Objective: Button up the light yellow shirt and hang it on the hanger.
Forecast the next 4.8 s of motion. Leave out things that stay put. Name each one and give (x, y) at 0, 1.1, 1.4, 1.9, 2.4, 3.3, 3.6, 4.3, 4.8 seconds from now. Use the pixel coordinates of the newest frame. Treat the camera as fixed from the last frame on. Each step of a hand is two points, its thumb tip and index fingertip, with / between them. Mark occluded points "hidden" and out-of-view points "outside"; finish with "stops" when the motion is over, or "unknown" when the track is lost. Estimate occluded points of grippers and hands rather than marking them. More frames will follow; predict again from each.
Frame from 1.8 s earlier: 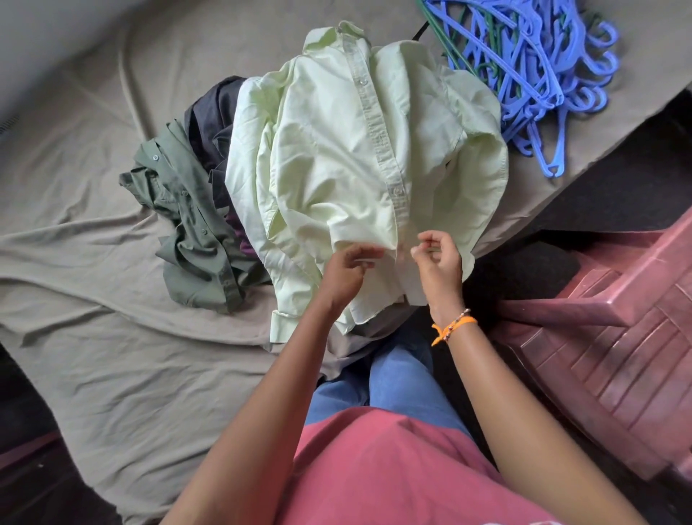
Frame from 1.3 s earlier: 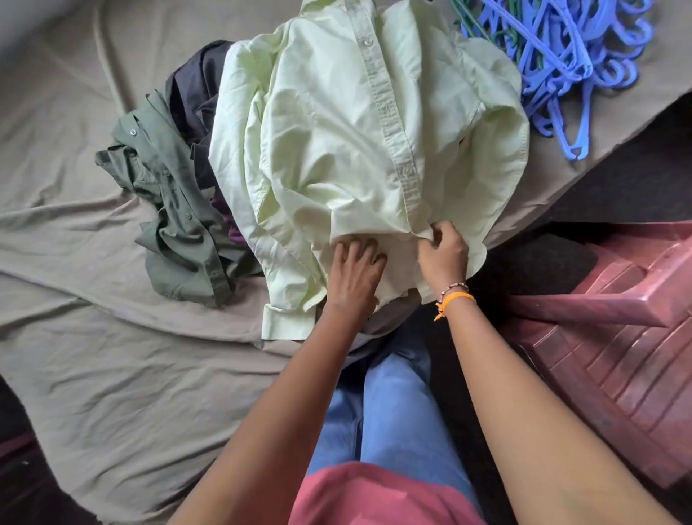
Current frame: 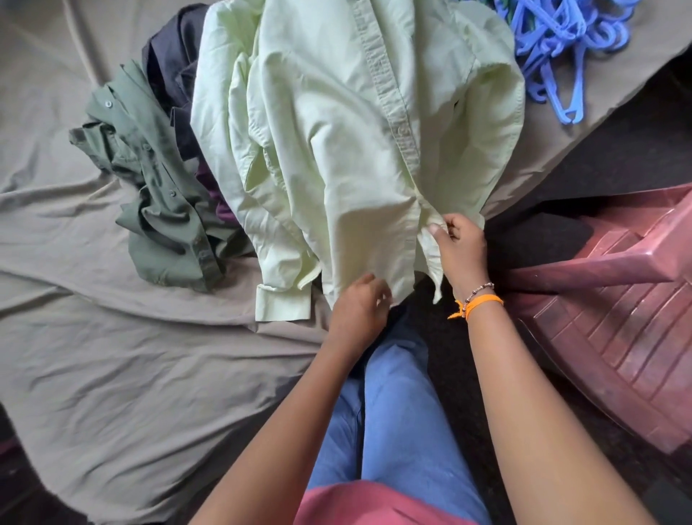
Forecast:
light yellow button-up shirt: (362, 124) (362, 131) (361, 133) (360, 140) (358, 142) (347, 140) stops
left hand: (384, 295)/(385, 296) (409, 266)/(402, 257) (399, 267)/(392, 267) (407, 286)/(407, 277) (413, 289)/(410, 286) (411, 106)/(431, 96) (457, 37)/(478, 27) outside outside
right hand: (431, 227)/(429, 225) (394, 250)/(404, 260) (416, 247)/(427, 235) (437, 262)/(437, 261) (459, 259)/(472, 240) (464, 96)/(448, 90) (524, 25)/(510, 22) outside outside

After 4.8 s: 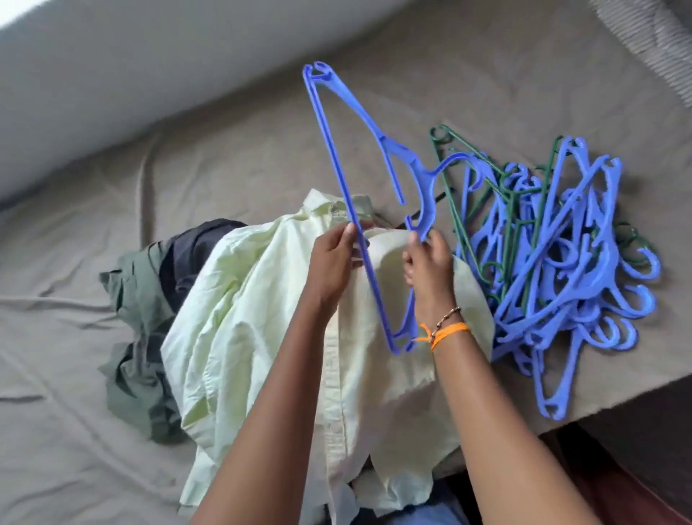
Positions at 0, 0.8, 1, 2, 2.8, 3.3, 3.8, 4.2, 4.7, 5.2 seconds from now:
light yellow button-up shirt: (330, 357) (332, 364) (326, 365) (318, 347) (324, 382) (331, 364) (318, 354) (322, 341) (337, 349) (336, 344)
blue plastic hanger: (389, 195) (401, 72) (382, 87) (422, 54) (306, 135) (390, 179) (337, 214) stops
left hand: (351, 223)/(371, 227) (330, 291)/(344, 284) (327, 282)/(333, 290) (283, 184)/(292, 174) (155, 176)/(166, 174) (221, 220)/(206, 209) (341, 336)/(319, 330) (335, 386)/(330, 385) (315, 235)/(313, 238) (319, 229)/(318, 231)
right hand: (411, 238)/(412, 245) (386, 144)/(382, 138) (382, 161)/(376, 159) (399, 119)/(385, 148) (332, 190)/(342, 174) (437, 190)/(443, 158) (369, 253)/(357, 239) (340, 268)/(344, 273) (349, 237)/(351, 238) (324, 230)/(328, 231)

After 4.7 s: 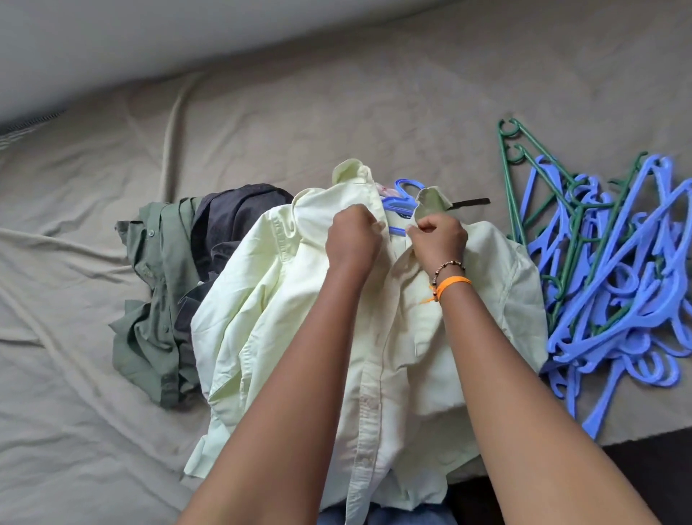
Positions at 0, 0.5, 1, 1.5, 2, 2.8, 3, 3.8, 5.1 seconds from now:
left hand: (377, 221)/(373, 223) (385, 215)/(386, 217) (388, 222)/(388, 226) (387, 231)/(386, 232) (386, 232)/(384, 238) (391, 245)/(388, 252) (372, 203)/(377, 208) (394, 211)/(394, 213) (402, 223)/(403, 221)
right hand: (411, 229)/(413, 229) (388, 217)/(392, 218) (393, 225)/(395, 228) (393, 229)/(393, 230) (383, 236)/(388, 235) (403, 200)/(404, 206) (402, 210)/(405, 218) (410, 218)/(414, 209) (400, 218)/(411, 210)

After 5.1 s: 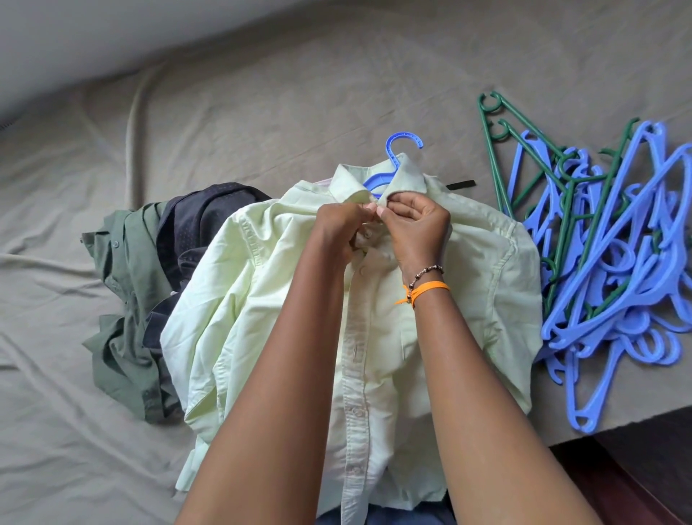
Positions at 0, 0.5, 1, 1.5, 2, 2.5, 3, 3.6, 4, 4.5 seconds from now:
light yellow button-up shirt: (359, 341) (358, 343) (356, 341) (351, 397) outside hidden hidden hidden hidden hidden
blue plastic hanger: (382, 180) (382, 180) (382, 180) (423, 194) hidden hidden hidden hidden hidden hidden
left hand: (377, 215)/(377, 213) (379, 212)/(374, 218) (385, 225)/(392, 235) (383, 320)/(388, 317) unknown
right hand: (375, 210)/(385, 200) (378, 222)/(383, 211) (415, 223)/(425, 205) (425, 115)/(409, 145) unknown

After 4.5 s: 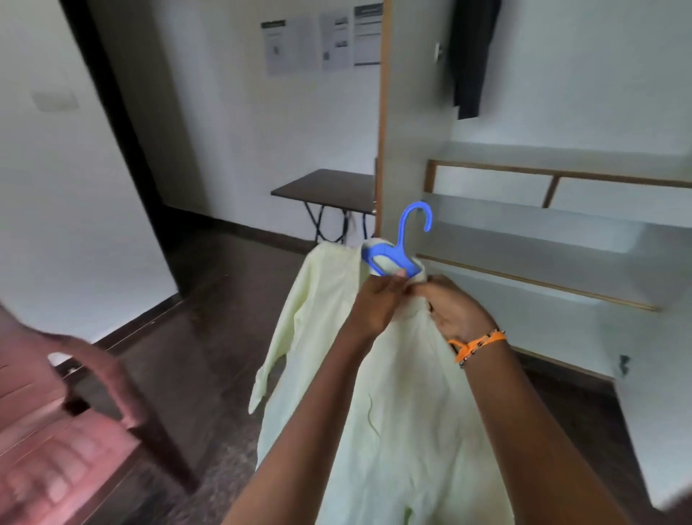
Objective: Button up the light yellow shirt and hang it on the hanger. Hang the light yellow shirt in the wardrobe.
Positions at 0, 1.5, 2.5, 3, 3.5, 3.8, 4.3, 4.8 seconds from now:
light yellow button-up shirt: (395, 401) (554, 66) outside outside (489, 17) (499, 20) (523, 30) (523, 30)
blue plastic hanger: (394, 257) outside outside outside outside outside hidden hidden
left hand: (404, 269)/(413, 294) (533, 32)/(538, 31) outside outside (492, 5)/outside (475, 47)/(479, 13) (476, 90)/(478, 78) (432, 154)/(433, 148)
right hand: (397, 293)/(388, 290) outside outside outside outside (487, 25)/(490, 2) (481, 94)/(475, 84) (438, 155)/(434, 151)

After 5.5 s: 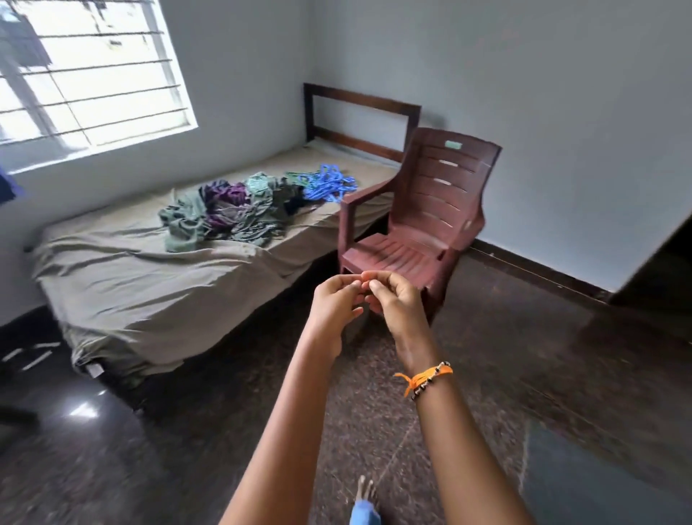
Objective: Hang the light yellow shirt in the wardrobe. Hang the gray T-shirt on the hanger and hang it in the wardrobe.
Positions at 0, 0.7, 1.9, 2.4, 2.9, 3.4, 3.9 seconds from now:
gray printed T-shirt: (263, 214) (263, 214) (266, 186) (248, 150) (242, 127) (245, 125) (234, 119)
left hand: (361, 284)/(372, 280) (270, 180)/(276, 176) (251, 181)/(259, 177) (247, 113)/(250, 113) (230, 65)/(232, 65) (245, 93)/(244, 88) (227, 81)/(226, 81)
right hand: (371, 284)/(360, 278) (278, 179)/(270, 179) (259, 171)/(261, 163) (249, 125)/(249, 119) (249, 129)/(253, 131) (239, 89)/(238, 80) (245, 89)/(250, 96)

